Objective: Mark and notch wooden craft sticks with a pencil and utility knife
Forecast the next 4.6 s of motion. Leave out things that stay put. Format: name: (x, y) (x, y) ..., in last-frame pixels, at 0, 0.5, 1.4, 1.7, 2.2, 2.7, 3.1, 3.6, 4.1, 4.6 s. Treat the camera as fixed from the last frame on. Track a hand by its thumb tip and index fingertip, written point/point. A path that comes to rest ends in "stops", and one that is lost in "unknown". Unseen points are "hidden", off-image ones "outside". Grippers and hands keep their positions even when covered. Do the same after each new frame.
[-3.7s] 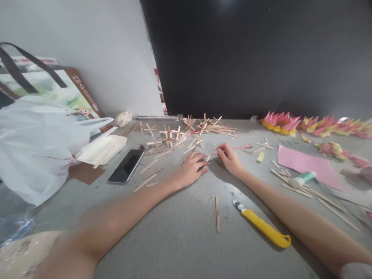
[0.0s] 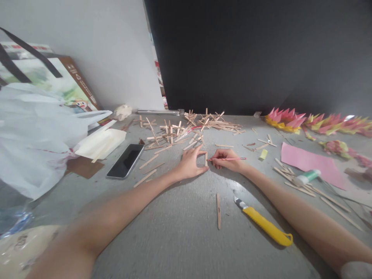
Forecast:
left hand: (207, 168)/(205, 145) (207, 170)/(207, 147) (195, 160)/(204, 146) (193, 157)/(200, 144) (209, 169)/(207, 149) stops

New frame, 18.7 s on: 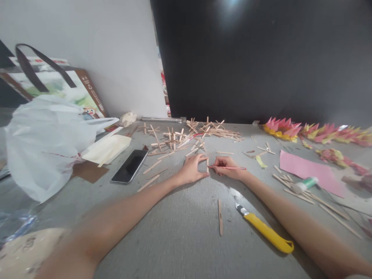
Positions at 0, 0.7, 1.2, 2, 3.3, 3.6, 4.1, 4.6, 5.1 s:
left hand: (209, 175)/(208, 156) (209, 176)/(208, 155) (209, 176)/(208, 156) (192, 168)/(206, 164) (205, 176)/(214, 167) stops
right hand: (213, 170)/(217, 170) (213, 168)/(216, 169) (212, 168)/(216, 169) (216, 158)/(220, 161) (211, 163)/(215, 167) stops

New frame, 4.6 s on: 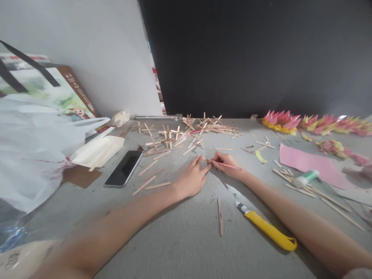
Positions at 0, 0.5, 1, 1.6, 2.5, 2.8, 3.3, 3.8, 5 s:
left hand: (204, 174)/(212, 164) (205, 175)/(212, 164) (205, 175)/(212, 165) (205, 175)/(212, 164) (204, 175)/(212, 165) (204, 175)/(212, 165) (204, 175)/(212, 165) (204, 175)/(212, 164) (205, 169)/(200, 159)

